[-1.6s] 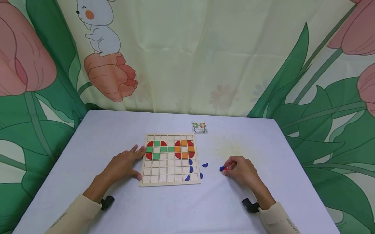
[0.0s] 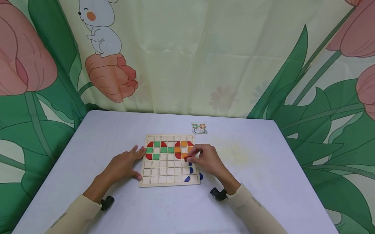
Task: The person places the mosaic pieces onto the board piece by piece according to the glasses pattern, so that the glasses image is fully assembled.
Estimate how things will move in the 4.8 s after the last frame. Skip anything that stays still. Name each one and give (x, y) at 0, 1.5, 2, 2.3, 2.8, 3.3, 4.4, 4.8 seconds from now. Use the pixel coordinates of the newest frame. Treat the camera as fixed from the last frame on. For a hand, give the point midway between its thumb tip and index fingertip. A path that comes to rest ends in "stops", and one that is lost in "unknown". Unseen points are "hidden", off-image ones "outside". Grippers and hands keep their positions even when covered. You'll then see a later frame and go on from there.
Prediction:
red quarter-circle mosaic piece: (186, 159) (163, 156) stops
right hand: (189, 159) (166, 157) (165, 155) (165, 155) (174, 156) (196, 158) (206, 168) (203, 170)

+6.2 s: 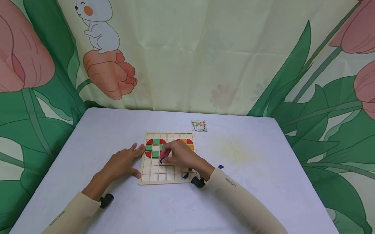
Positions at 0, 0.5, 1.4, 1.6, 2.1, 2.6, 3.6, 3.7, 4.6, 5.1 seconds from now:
blue semicircle mosaic piece: (162, 161) (152, 158) (149, 162) stops
right hand: (163, 162) (153, 159) (150, 162) (150, 162) (153, 156) (172, 156) (203, 170) (203, 173) stops

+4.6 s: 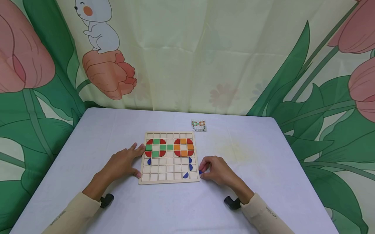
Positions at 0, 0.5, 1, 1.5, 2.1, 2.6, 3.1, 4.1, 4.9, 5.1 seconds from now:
blue semicircle mosaic piece: (201, 172) (201, 171) (194, 165) (186, 158) (169, 161) (153, 167) (149, 169) stops
right hand: (202, 175) (201, 174) (196, 167) (186, 160) (169, 165) (155, 167) (149, 168) (149, 169) (178, 163) (187, 162)

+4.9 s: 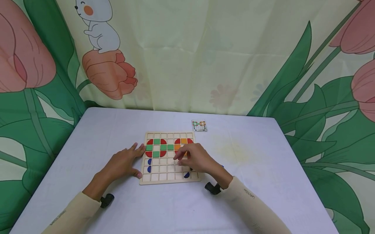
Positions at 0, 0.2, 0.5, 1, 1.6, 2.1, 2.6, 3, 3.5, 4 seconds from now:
blue semicircle mosaic piece: (223, 166) (223, 166) (223, 166) (223, 166) (220, 168) (215, 165) (201, 166) (192, 164) (181, 167) (168, 171)
right hand: (178, 163) (188, 162) (204, 160) (219, 164) (222, 169) (216, 167) (202, 167) (193, 166) (182, 169) (168, 173)

